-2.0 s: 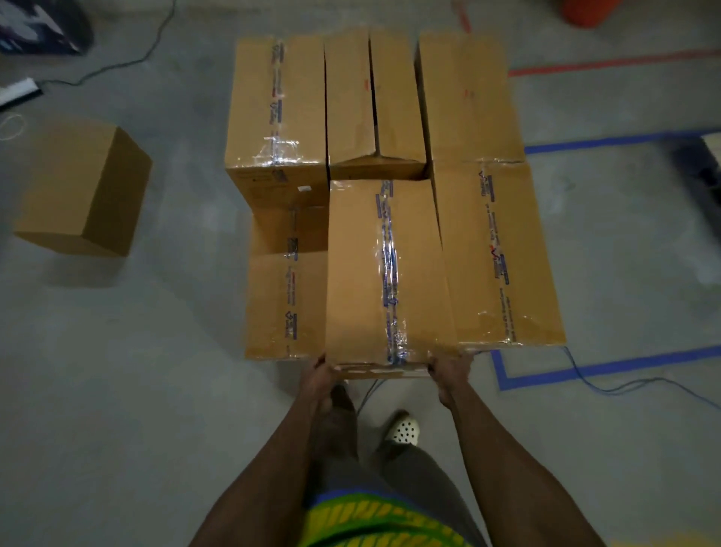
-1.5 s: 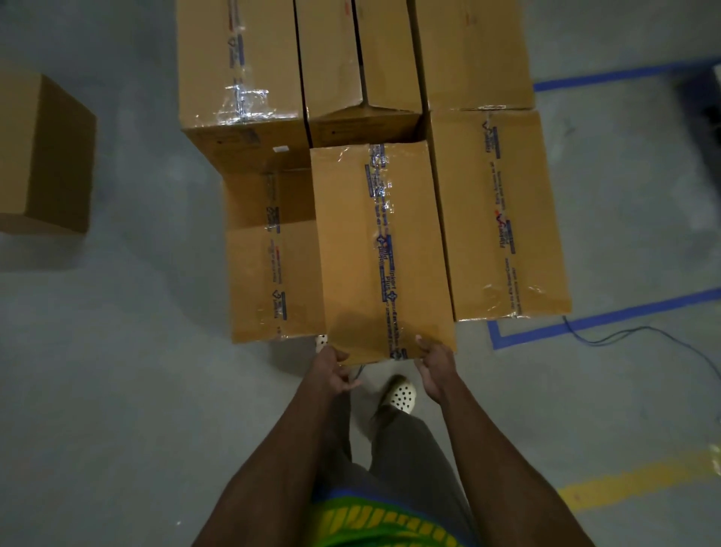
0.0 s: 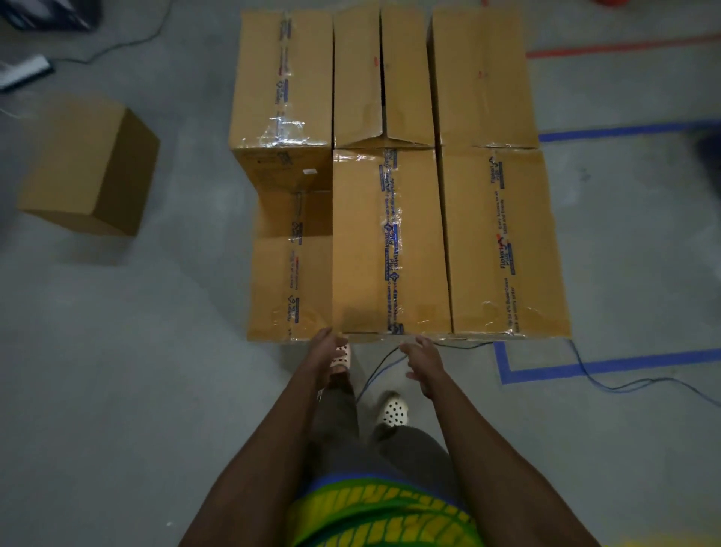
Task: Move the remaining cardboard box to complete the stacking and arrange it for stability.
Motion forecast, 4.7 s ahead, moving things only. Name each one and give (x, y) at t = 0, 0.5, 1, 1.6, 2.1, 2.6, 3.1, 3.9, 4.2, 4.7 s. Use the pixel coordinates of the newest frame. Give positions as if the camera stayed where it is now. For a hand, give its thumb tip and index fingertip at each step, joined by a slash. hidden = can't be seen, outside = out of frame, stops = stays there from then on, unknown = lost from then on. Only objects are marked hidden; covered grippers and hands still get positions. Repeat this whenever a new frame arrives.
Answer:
plain cardboard box with clear tape: (90, 167) (90, 167) (90, 167) (90, 167) (90, 167) (63, 154) outside outside (126, 281) (271, 254)
left hand: (341, 344)/(334, 330) (271, 367)/(264, 349) (6, 380)/(6, 368) outside (18, 165)/(13, 165) (12, 162)/(0, 159) outside outside (60, 304)/(55, 278) (219, 328)/(213, 310)
right hand: (401, 345)/(412, 338) (328, 344)/(340, 328) (65, 332)/(80, 321) outside (67, 160)/(89, 154) (42, 148)/(80, 166) outside outside/(40, 326) (133, 299)/(194, 325) (273, 321)/(306, 319)

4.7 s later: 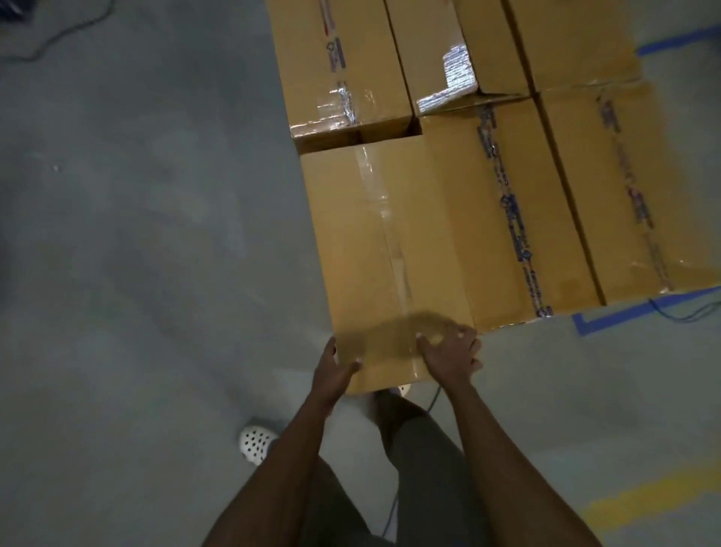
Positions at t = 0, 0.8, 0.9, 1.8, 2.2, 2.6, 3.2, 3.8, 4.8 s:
plain cardboard box with clear tape: (389, 259) (385, 252) (385, 249) (379, 241) (382, 238) (385, 244) (407, 253) (399, 238) (399, 238)
left hand: (361, 359)/(337, 337) (362, 279)/(325, 249) (361, 276)/(325, 243) (331, 283)/(321, 234) (318, 267)/(293, 236) (300, 277)/(288, 268) (260, 252)/(255, 249) (273, 242)/(277, 245) (311, 383)/(319, 387)
right hand: (418, 337)/(447, 325) (419, 345)/(467, 338) (416, 337)/(466, 331) (413, 325)/(457, 320) (368, 287)/(390, 263) (277, 235)/(268, 211) (294, 198)/(291, 166) (291, 228)/(288, 206) (312, 335)/(331, 313)

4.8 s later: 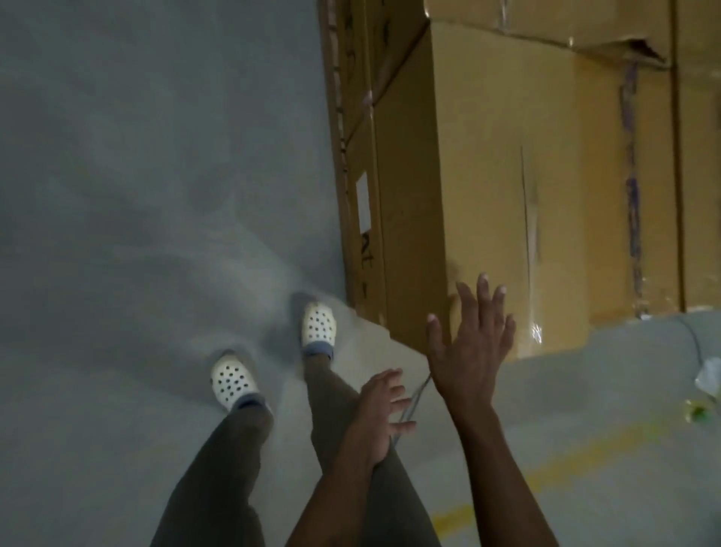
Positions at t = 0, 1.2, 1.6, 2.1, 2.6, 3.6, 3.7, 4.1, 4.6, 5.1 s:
left hand: (399, 374)/(404, 378) (456, 350)/(464, 345) (453, 347)/(461, 342) (450, 347)/(461, 350) (333, 289)/(357, 289) (362, 91)/(364, 99) (360, 84)/(363, 94) (377, 10)/(375, 26) (392, 7)/(386, 22) (437, 74)/(420, 43)
right hand: (436, 316)/(462, 287) (448, 353)/(479, 310) (446, 350)/(479, 307) (447, 352)/(478, 307) (321, 269)/(329, 222) (355, 86)/(355, 49) (360, 78)/(361, 46) outside outside (431, 6)/outside

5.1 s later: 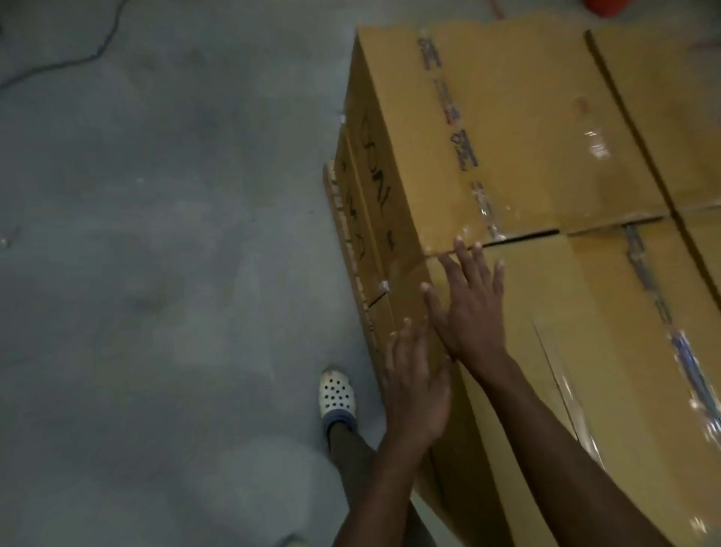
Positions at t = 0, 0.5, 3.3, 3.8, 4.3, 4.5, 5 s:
left hand: (447, 350)/(424, 314) outside outside unknown
right hand: (427, 284)/(442, 256) outside outside/(687, 514) unknown

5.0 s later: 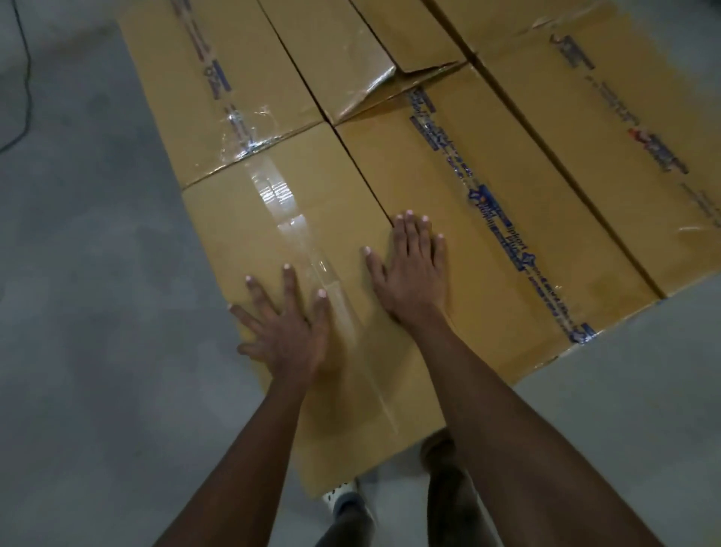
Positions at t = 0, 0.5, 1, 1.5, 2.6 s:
left hand: (324, 294)/(287, 271) (339, 306)/(302, 277) (288, 150)/(266, 118) (306, 136)/(298, 105) (442, 112)/(430, 61)
right hand: (372, 249)/(406, 218) (333, 208)/(366, 176) (293, 120)/(322, 82) (333, 113)/(358, 89) (434, 74)/(472, 50)

